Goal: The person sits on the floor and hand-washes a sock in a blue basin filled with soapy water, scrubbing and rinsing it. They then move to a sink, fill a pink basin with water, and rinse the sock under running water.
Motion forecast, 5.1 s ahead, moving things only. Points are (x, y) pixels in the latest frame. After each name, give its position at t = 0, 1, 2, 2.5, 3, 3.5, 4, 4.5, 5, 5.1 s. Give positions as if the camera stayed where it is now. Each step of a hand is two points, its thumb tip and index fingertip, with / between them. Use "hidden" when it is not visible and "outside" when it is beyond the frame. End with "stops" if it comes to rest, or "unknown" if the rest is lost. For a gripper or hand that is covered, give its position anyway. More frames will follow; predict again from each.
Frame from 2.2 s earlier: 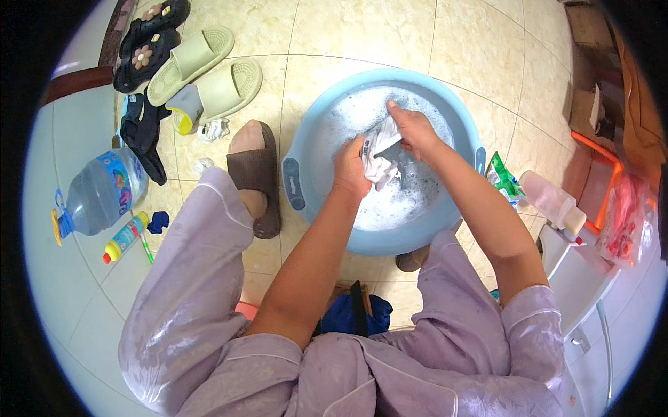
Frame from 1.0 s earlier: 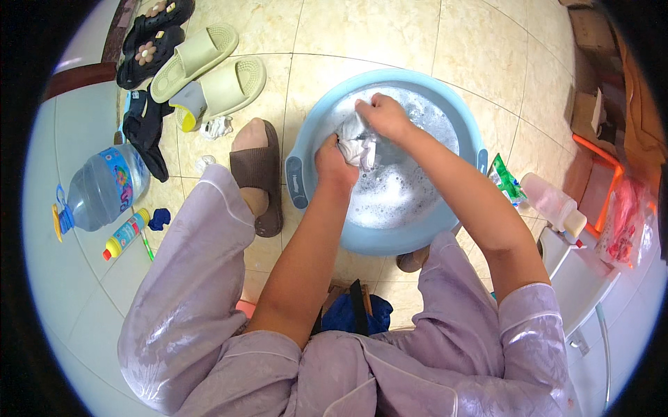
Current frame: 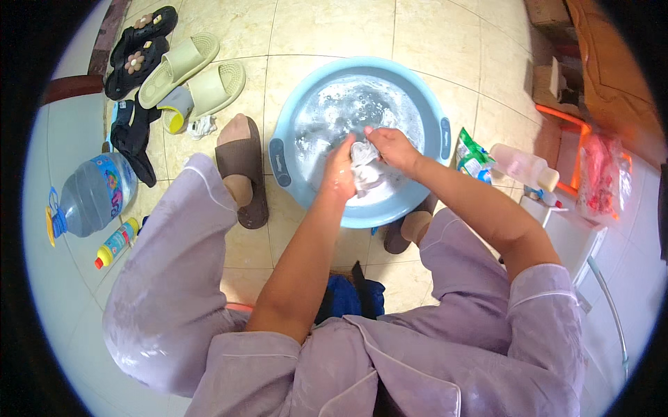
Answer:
white sock: (364, 163) (375, 211) (378, 210) (360, 211) (364, 219) (367, 229) (362, 192) (363, 224) (371, 227) (386, 215)
left hand: (350, 141)/(366, 141) (370, 199)/(372, 193) (370, 189)/(370, 189) (358, 182)/(350, 182) (351, 177)/(363, 177) (369, 181)/(378, 184) (349, 170)/(359, 172) (361, 173)/(371, 175) (369, 178)/(380, 181) (377, 182)/(388, 187)
right hand: (367, 132)/(365, 142) (390, 182)/(389, 172) (385, 184)/(381, 182) (372, 182)/(378, 183) (346, 179)/(351, 187) (360, 184)/(366, 194) (368, 160)/(372, 170) (352, 177)/(360, 187) (357, 178)/(366, 189) (371, 166)/(381, 178)

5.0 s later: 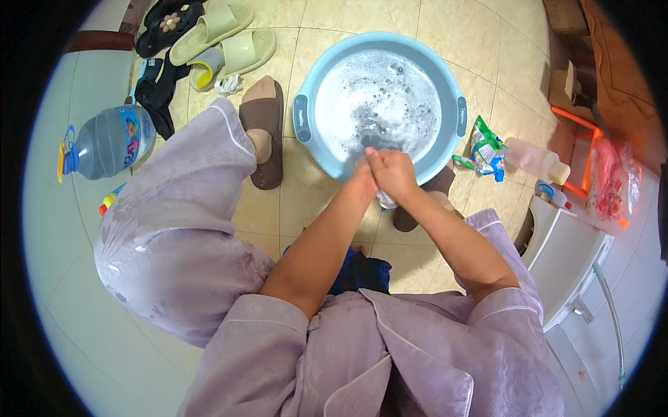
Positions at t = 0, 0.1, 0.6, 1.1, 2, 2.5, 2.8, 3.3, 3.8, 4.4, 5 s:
white sock: (384, 198) (401, 189) (385, 170) (383, 183) (408, 190) (372, 144) (359, 140) (392, 159) (399, 192) (384, 167) (446, 149)
left hand: (386, 152)/(396, 156) (394, 157)/(404, 162) (375, 150)/(381, 152) (378, 145)/(385, 150) (398, 159)/(408, 162) (349, 134)/(365, 125) (346, 122)/(355, 121) (375, 130)/(387, 133) (393, 162)/(401, 169) (372, 143)/(382, 143) (436, 110)/(445, 122)
right hand: (375, 146)/(383, 160) (390, 137)/(398, 152) (385, 136)/(394, 149) (370, 139)/(379, 152) (389, 148)/(398, 162) (362, 108)/(369, 126) (339, 117)/(348, 119) (359, 109)/(367, 116) (334, 148)/(337, 147) (408, 135)/(392, 131) (496, 141)/(484, 143)

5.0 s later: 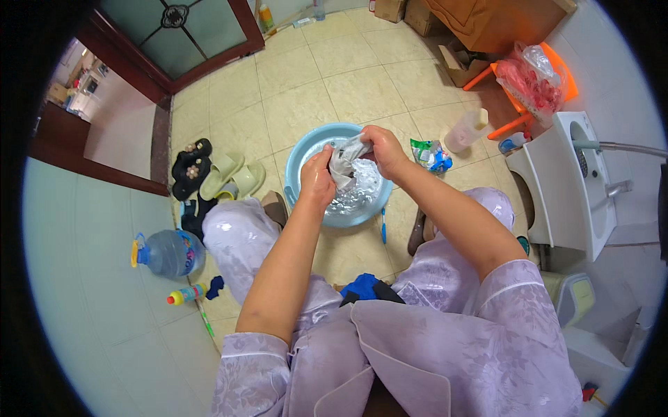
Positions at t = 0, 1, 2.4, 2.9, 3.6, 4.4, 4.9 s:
white sock: (345, 158) hidden (345, 147) (352, 152) hidden hidden (355, 182)
left hand: (328, 146)/(340, 149) (333, 156)/(345, 158) (312, 136)/(325, 132) (322, 127)/(335, 129) (340, 149)/(347, 154) (343, 153)/(357, 159) (346, 154)/(351, 158)
right hand: (360, 136)/(359, 141) (320, 162)/(329, 173) (363, 130)/(355, 130) (357, 128)/(353, 138) (333, 152)/(340, 161) (323, 167)/(336, 174) (339, 153)/(346, 162)

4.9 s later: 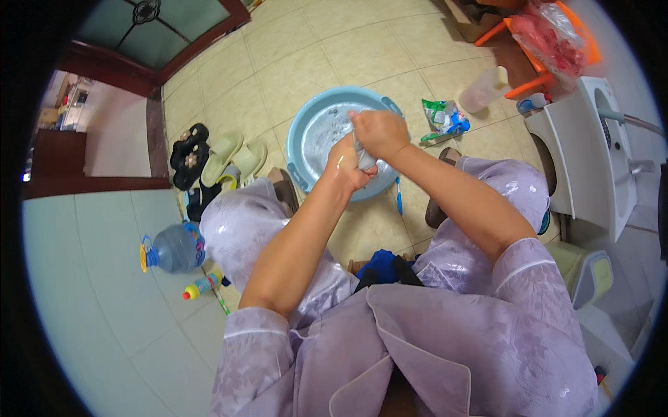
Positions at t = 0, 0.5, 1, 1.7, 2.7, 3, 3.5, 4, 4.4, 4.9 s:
white sock: (364, 155) (364, 136) (389, 175) (378, 165) (396, 157) (399, 155) (382, 160) (367, 165) (371, 160) (361, 160)
left hand: (352, 123)/(358, 127) (325, 104)/(352, 110) (365, 171)/(370, 173) (365, 165)/(374, 167) (333, 156)/(342, 160) (332, 164)/(344, 166) (344, 167)/(350, 173) (345, 157)/(360, 156) (360, 145)/(366, 140) (356, 146)/(353, 151)
right hand: (343, 124)/(353, 132) (365, 100)/(355, 112) (386, 165)/(388, 166) (381, 154)/(375, 155) (398, 143)/(393, 152) (393, 142)/(392, 149) (373, 184)/(376, 182) (361, 149)/(356, 159) (378, 134)/(379, 130) (386, 145)/(385, 145)

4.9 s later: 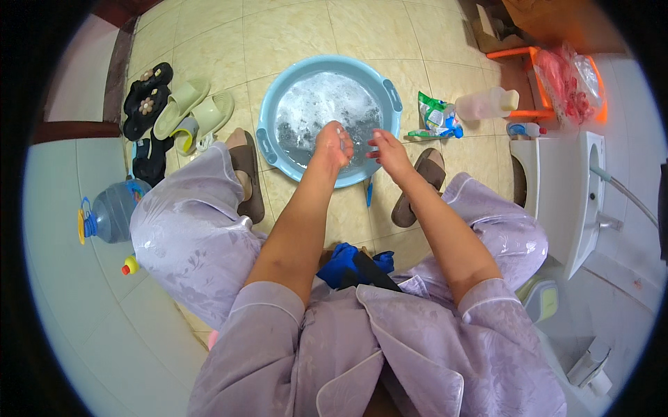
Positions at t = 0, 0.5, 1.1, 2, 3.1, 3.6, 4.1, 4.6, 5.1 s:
white sock: (341, 142) (365, 118) (397, 119) (411, 114) (400, 120) (411, 120) (422, 121) (434, 122) (606, 229)
pink plastic basin: (213, 339) hidden hidden hidden hidden (280, 326) (264, 317) (190, 297) outside
left hand: (340, 125)/(336, 131) (352, 111)/(365, 105) (352, 114)/(370, 98) (417, 81)/(401, 85) (343, 61)/(319, 40) (256, 361)/(263, 356) (255, 332)/(259, 327) (169, 277)/(171, 269) unknown
right hand: (375, 133)/(371, 132) (387, 118)/(382, 113) (445, 110)/(431, 104) (411, 91)/(397, 98) (412, 100)/(407, 102) (426, 81)/(409, 87) (475, 104)/(454, 108) (454, 95)/(455, 81) (606, 217)/(633, 210)

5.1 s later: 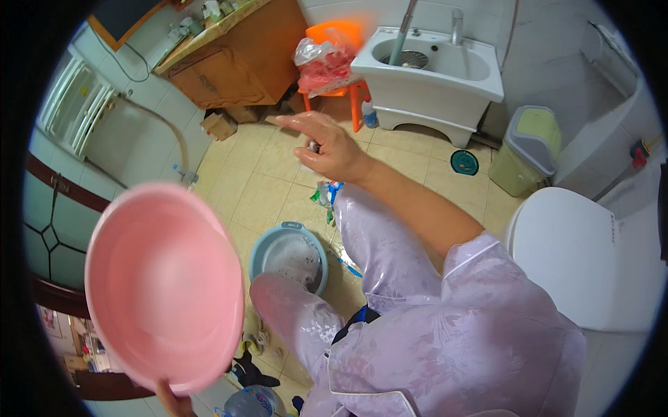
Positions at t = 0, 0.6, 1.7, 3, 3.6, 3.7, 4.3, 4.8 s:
white sock: (311, 149) hidden hidden (324, 177) (319, 146) (318, 151) (317, 195) (290, 137)
pink plastic basin: (165, 287) (401, 83) (440, 40) (230, 201) (249, 209) (250, 213) (254, 201) (167, 243)
left hand: (159, 373)/(159, 360) (296, 75)/(300, 78) outside/(343, 0) (218, 271)/(209, 260) (215, 250)/(221, 247) (217, 252)/(224, 250) (235, 268)/(234, 267) (133, 308)/(133, 306)
right hand: (299, 153)/(286, 124) (485, 112)/(497, 95) (525, 25)/(524, 24) (304, 152)/(303, 157) (296, 142)/(298, 143) (296, 145)/(298, 146) (310, 184)/(312, 182) (291, 119)/(292, 122)

